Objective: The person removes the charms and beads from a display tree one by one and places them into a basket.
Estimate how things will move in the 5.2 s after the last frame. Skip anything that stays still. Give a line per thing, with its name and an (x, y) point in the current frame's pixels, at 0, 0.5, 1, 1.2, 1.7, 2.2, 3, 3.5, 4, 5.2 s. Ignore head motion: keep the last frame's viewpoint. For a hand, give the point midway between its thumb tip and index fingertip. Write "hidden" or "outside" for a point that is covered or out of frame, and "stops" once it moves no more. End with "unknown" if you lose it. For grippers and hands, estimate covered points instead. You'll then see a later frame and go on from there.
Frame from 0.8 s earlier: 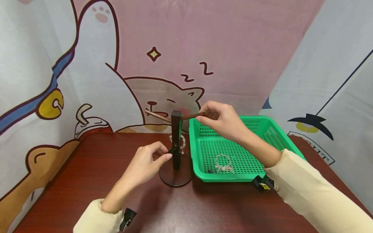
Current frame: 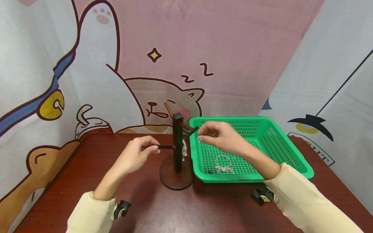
pale beaded charm bracelet: (184, 149) (184, 149) (183, 149) (184, 149) (184, 149) (186, 149) (191, 140) (201, 135) (217, 138) hidden
right hand: (202, 139) (196, 148) (189, 150) (188, 150) (188, 151) (190, 149) (198, 139) (208, 135) (226, 139) unknown

